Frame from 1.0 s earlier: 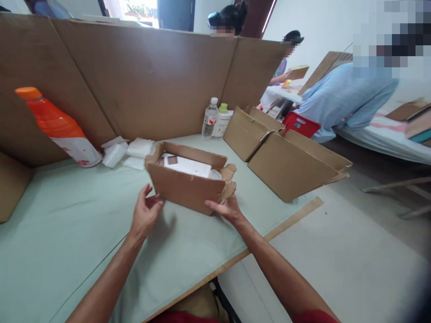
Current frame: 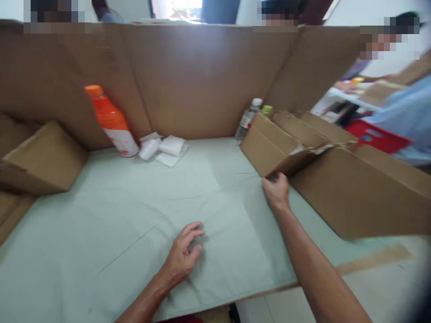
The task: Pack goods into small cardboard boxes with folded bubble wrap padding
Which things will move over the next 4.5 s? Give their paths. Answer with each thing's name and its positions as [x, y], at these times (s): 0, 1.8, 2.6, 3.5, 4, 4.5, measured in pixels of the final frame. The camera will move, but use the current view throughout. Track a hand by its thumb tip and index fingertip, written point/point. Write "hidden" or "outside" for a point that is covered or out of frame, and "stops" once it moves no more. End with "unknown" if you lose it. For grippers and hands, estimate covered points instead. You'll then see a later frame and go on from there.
small cardboard box with red and yellow snack bags: [44, 160] [93, 207] [136, 182] [131, 187] [133, 187] [138, 191]
bubble wrap sheet: [172, 145] [172, 145] [172, 145] [195, 180] [203, 211] [203, 211]
left hand: [198, 248]/[204, 237] [13, 278]/outside [122, 210]/[115, 204] [120, 220]/[114, 214] [120, 221]/[113, 214] [119, 223]/[112, 219]

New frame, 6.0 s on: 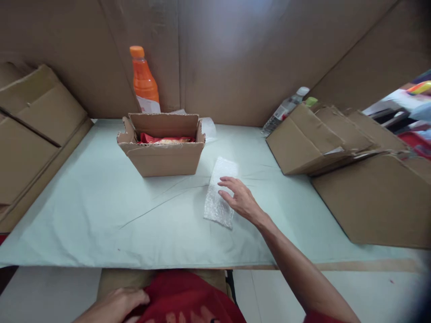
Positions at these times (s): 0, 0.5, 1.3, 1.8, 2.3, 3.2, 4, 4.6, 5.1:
bubble wrap sheet: [221, 191] [221, 196] [206, 209] [204, 216] [203, 226] [197, 234] [183, 232] [191, 225] [220, 170]
right hand: [221, 190]/[216, 185] [196, 166]/[195, 149] [205, 239]/[196, 236] [204, 254]/[199, 241] [211, 244]/[206, 236] [198, 237]/[200, 225] [199, 231]/[202, 221] [191, 231]/[192, 225] [229, 168]/[230, 166]

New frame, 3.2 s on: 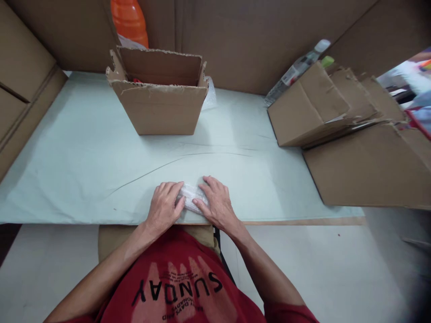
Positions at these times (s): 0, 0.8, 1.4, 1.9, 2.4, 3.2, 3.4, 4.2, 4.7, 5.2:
small cardboard box with red and yellow snack bags: [160, 94] [160, 94] [160, 94] [160, 94] [163, 91] [166, 94] [166, 94] [195, 157] [282, 167] [344, 172]
bubble wrap sheet: [193, 196] [179, 194] [188, 187] [221, 130] [187, 84] [170, 97] [170, 97] [170, 97] hidden hidden
left hand: [182, 195]/[185, 185] [179, 191]/[182, 184] [184, 193]/[186, 174] [135, 91]/[143, 84] [139, 114]/[146, 110] [127, 117]/[109, 87] [140, 122]/[131, 104] [154, 181]/[149, 174] [207, 186]/[205, 166] [184, 193]/[185, 185]
right hand: [194, 199]/[196, 189] [195, 193]/[198, 184] [188, 192]/[188, 187] [231, 127]/[233, 125] [187, 72]/[191, 76] [228, 67]/[220, 69] [198, 122]/[200, 107] [222, 193]/[234, 154] [277, 196]/[304, 184] [310, 202]/[333, 204]

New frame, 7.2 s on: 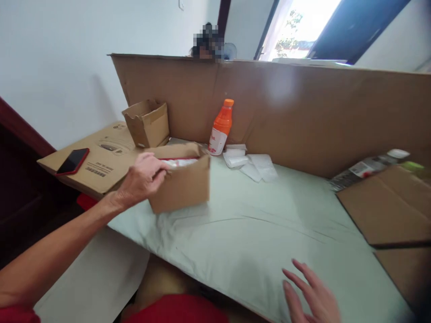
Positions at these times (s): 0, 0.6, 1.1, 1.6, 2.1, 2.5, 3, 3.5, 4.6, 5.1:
small cardboard box with white and blue snack bags: [176, 178] [221, 222] [232, 195] [223, 195] [216, 195] [223, 190] [234, 184] [246, 194] [252, 181] [252, 181]
bubble wrap sheet: [263, 167] [263, 167] [263, 167] [267, 168] [291, 192] [301, 227] [301, 227] [301, 227] [278, 255] [257, 268]
left hand: [163, 171]/[167, 172] [186, 227]/[180, 207] [215, 210]/[206, 201] unknown

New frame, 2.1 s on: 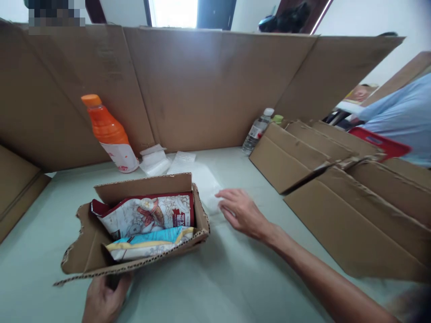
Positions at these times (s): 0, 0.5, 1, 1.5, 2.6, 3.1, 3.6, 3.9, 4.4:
small cardboard box with white and blue snack bags: [138, 229] [141, 225] [139, 220] [152, 234] [146, 213] stops
bubble wrap sheet: [207, 187] [226, 223] [226, 223] [226, 223] [213, 289] outside outside outside outside
left hand: [129, 267]/[122, 259] [130, 265]/[121, 255] [129, 260]/[121, 255] [131, 268]/[126, 262] outside outside outside outside outside
right hand: [223, 206]/[219, 210] [206, 263]/[198, 232] [196, 249]/[192, 221] [202, 263]/[197, 232] outside outside outside outside outside

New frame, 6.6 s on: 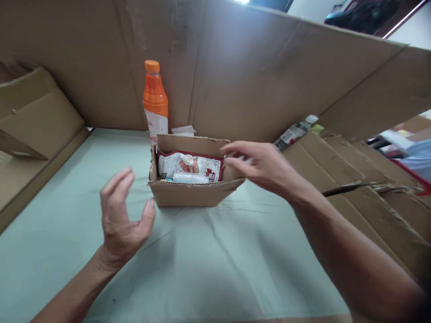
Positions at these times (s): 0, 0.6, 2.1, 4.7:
small cardboard box with white and blue snack bags: [192, 173] [231, 181] [318, 171] [306, 172]
small cardboard box with red and white packets: [39, 115] [39, 115] hidden [162, 187]
left hand: [154, 199]/[139, 171] [192, 202]/[184, 179] [274, 191]/[271, 173] [143, 219]/[134, 203]
right hand: [230, 163]/[224, 161] [240, 211]/[243, 207] [280, 206]/[297, 197] [201, 221]/[192, 201]

